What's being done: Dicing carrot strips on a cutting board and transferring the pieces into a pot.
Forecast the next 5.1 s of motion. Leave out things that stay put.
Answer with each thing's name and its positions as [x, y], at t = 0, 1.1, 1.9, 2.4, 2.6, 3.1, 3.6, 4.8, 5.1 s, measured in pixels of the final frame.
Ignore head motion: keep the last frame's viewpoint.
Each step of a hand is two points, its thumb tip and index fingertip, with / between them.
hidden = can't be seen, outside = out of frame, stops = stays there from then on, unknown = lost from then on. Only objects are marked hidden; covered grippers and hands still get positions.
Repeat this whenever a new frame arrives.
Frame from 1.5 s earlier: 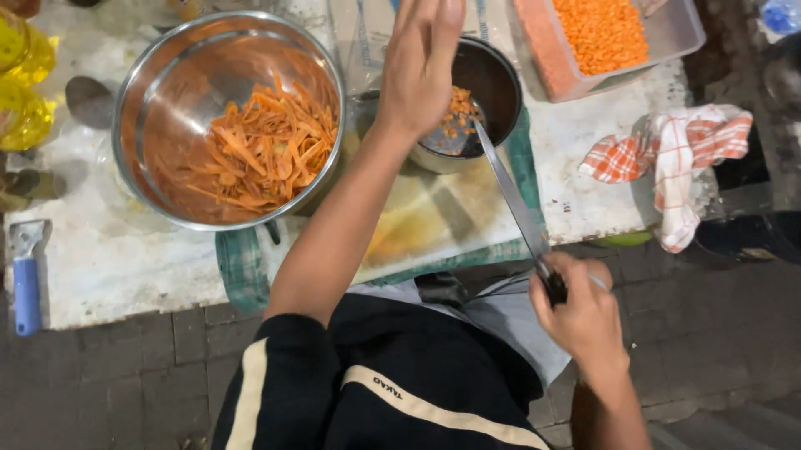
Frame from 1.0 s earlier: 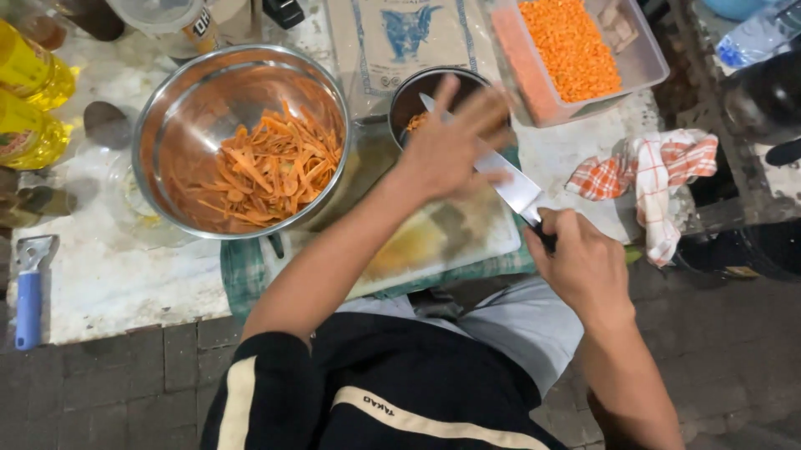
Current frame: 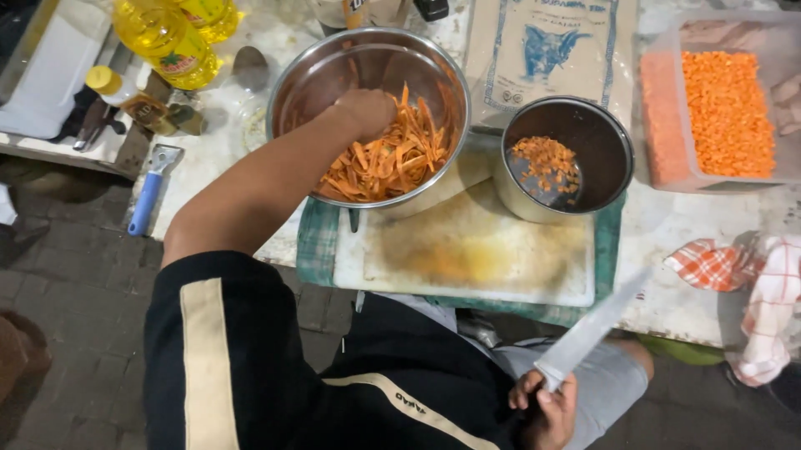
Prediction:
kitchen knife with black handle: [576, 344] [507, 322] [505, 305] [498, 289] [493, 283] [486, 271] [482, 264] [532, 362] [505, 351]
left hand: [381, 127]/[376, 125] [481, 283]/[490, 276] [471, 284]/[477, 281] [475, 275]/[479, 282] [477, 278]/[479, 282] [476, 276]/[480, 276] [474, 280]/[477, 277] [473, 253]/[479, 235] [490, 299]/[490, 269]
right hand: [543, 394]/[548, 373] [524, 391]/[528, 347] [531, 371]/[527, 327] [515, 345]/[510, 303] [505, 336]/[502, 296] [489, 324]/[492, 283] [482, 317]/[489, 280] [549, 424]/[556, 400] [515, 402]/[513, 380]

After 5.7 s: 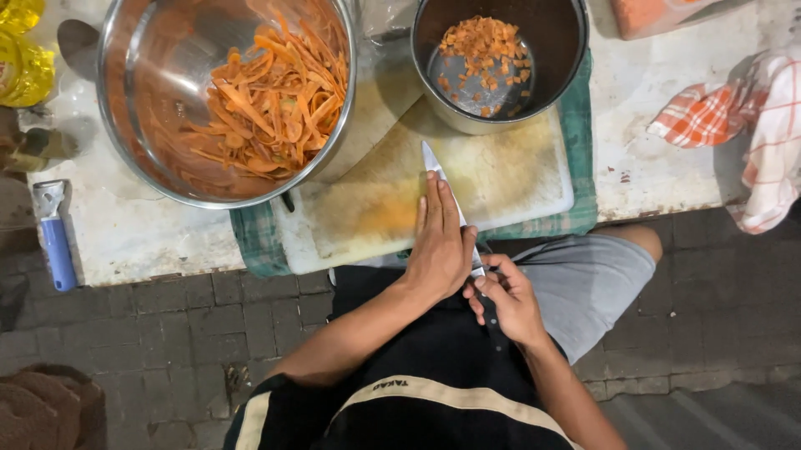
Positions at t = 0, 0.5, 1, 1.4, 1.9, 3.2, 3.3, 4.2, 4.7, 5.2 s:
kitchen knife with black handle: [468, 244] [538, 162] [609, 196] [655, 209] [639, 207] [487, 203] [484, 198] [460, 176] [458, 174] [460, 168]
left hand: [472, 228]/[445, 181] [547, 116]/[505, 7] [507, 27]/[493, 19] [225, 42]/[228, 27] [182, 42]/[193, 49] [462, 195]/[465, 192] [462, 195]/[464, 194] [458, 192]/[458, 193] [439, 200]/[448, 192] [441, 202]/[454, 194]
right hand: [482, 279]/[477, 263] [539, 249]/[555, 216] [596, 266]/[618, 238] [618, 274]/[647, 256] [599, 270]/[626, 255] [517, 256]/[503, 219] [514, 238]/[495, 202] [479, 227]/[468, 181] [477, 223]/[470, 174] [480, 220]/[473, 168]

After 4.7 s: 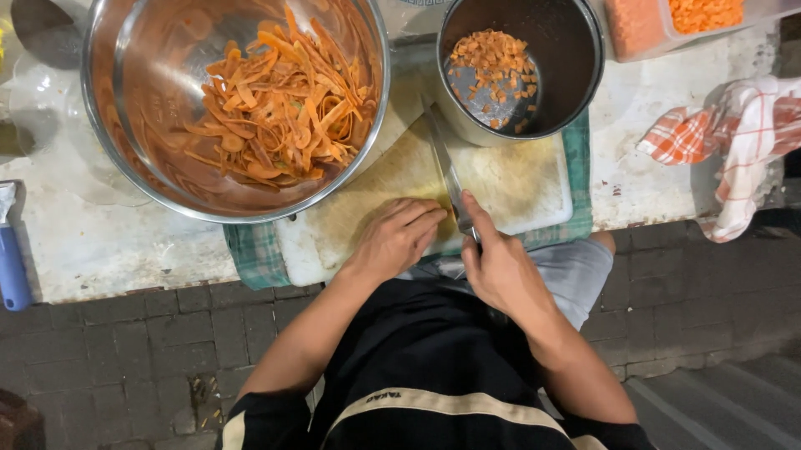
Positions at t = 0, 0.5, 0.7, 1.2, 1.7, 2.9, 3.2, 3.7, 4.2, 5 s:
kitchen knife with black handle: [454, 194] [457, 187] [456, 197] [447, 192] [451, 203] [442, 205] [436, 203] [436, 206] [430, 201] [480, 236]
small carrot strip: hidden [453, 215] [453, 217] [445, 219] [436, 220] [428, 224] hidden hidden hidden hidden
left hand: [436, 220]/[446, 212] [438, 222]/[451, 214] [435, 221]/[450, 214] [436, 217]/[450, 210] [429, 227]/[427, 216] [424, 219]/[420, 226] [421, 220]/[420, 220] [418, 222]/[421, 222] [418, 223]/[420, 226] [431, 222]/[435, 221]
right hand: [473, 243]/[465, 194] [477, 240]/[468, 188] [470, 250]/[465, 199] [462, 243]/[456, 189] [463, 246]/[456, 190] [452, 247]/[450, 193] [451, 250]/[448, 192] [446, 248]/[443, 189] [439, 249]/[436, 188] [494, 280]/[499, 243]

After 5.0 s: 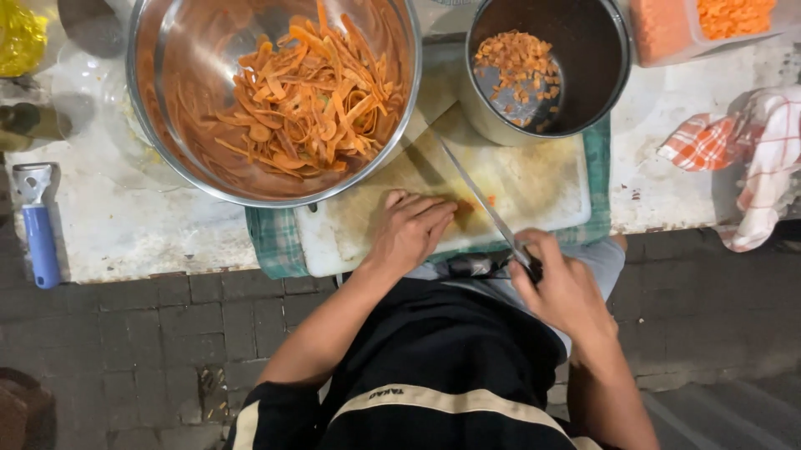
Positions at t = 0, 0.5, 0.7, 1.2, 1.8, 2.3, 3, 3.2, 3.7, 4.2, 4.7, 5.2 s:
kitchen knife with black handle: [502, 228] [506, 246] [487, 247] [495, 247] [685, 198] [672, 230] [670, 224] [669, 229] [644, 224] [654, 229] [554, 252] [523, 249]
long carrot strip: hidden hidden hidden hidden hidden hidden hidden outside [269, 83] outside [420, 207] [451, 192]
left hand: [455, 209]/[459, 208] [462, 203]/[474, 184] [466, 203]/[484, 191] [480, 213]/[500, 193] [594, 56]/[607, 47] [262, 17]/outside outside outside [163, 27]/outside outside [393, 226]/[388, 216] [426, 220]/[430, 199]
right hand: [514, 272]/[521, 235] [532, 284]/[524, 261] [512, 276]/[504, 256] [517, 280]/[511, 261] [663, 276]/[690, 248] [635, 297]/[667, 274] [637, 286]/[664, 266] [631, 292]/[661, 269] [611, 286]/[638, 267] [621, 289]/[648, 269] [569, 307]/[580, 274] [543, 305]/[545, 262]

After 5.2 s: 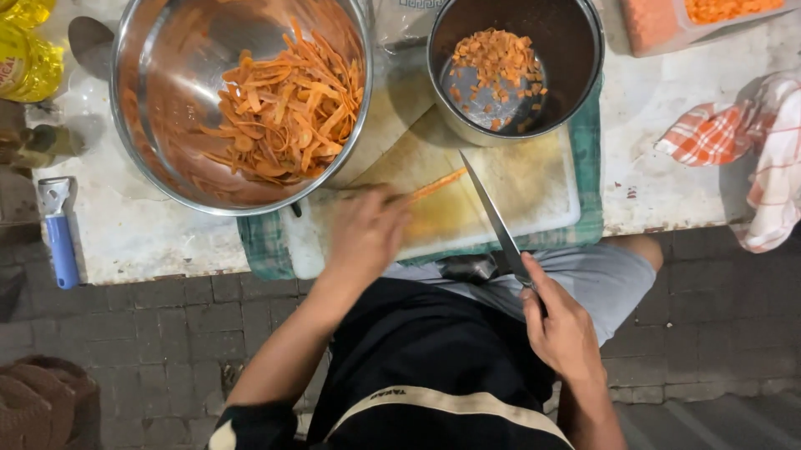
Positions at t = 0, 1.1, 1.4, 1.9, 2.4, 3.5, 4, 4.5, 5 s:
kitchen knife with black handle: [507, 244] [486, 214] [474, 198] [465, 184] [468, 191] [467, 199] [463, 200] [460, 196] [458, 192]
long carrot strip: [428, 189] [388, 207] [389, 206] [393, 199] stops
left hand: [405, 218]/[408, 197] [456, 201]/[467, 202] [461, 204]/[471, 206] [463, 208]/[469, 209] [462, 216]/[466, 220] [450, 219]/[456, 215] [448, 220]/[456, 213] [444, 216]/[455, 212] [441, 216]/[451, 212]
right hand: [530, 299]/[528, 256] [511, 260]/[500, 219] [495, 237]/[483, 195] [486, 228]/[475, 185] [486, 237]/[477, 193] [485, 245]/[480, 204] [479, 254]/[475, 210] [471, 250]/[471, 209] [467, 242]/[468, 201]

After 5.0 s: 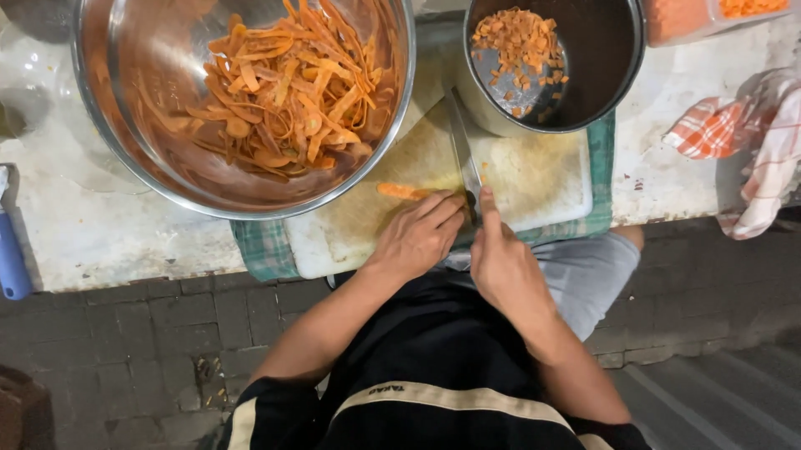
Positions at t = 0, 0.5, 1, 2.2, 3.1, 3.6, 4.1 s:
kitchen knife with black handle: [472, 183] [469, 187] [467, 180] [469, 195] stops
long carrot strip: [409, 193] [429, 200] [428, 198] [441, 207] [441, 207] [442, 207] [447, 209]
left hand: [460, 213]/[468, 207] [436, 214]/[436, 205] [436, 211]/[439, 203] [440, 221]/[448, 208] [441, 223]/[452, 209] [444, 224]/[454, 212] [447, 228]/[452, 220]
right hand: [482, 238]/[483, 192] [474, 239]/[476, 193] [476, 228]/[478, 184] [482, 251]/[486, 207] [480, 245]/[481, 197] [478, 251]/[482, 203] [468, 250]/[472, 204]

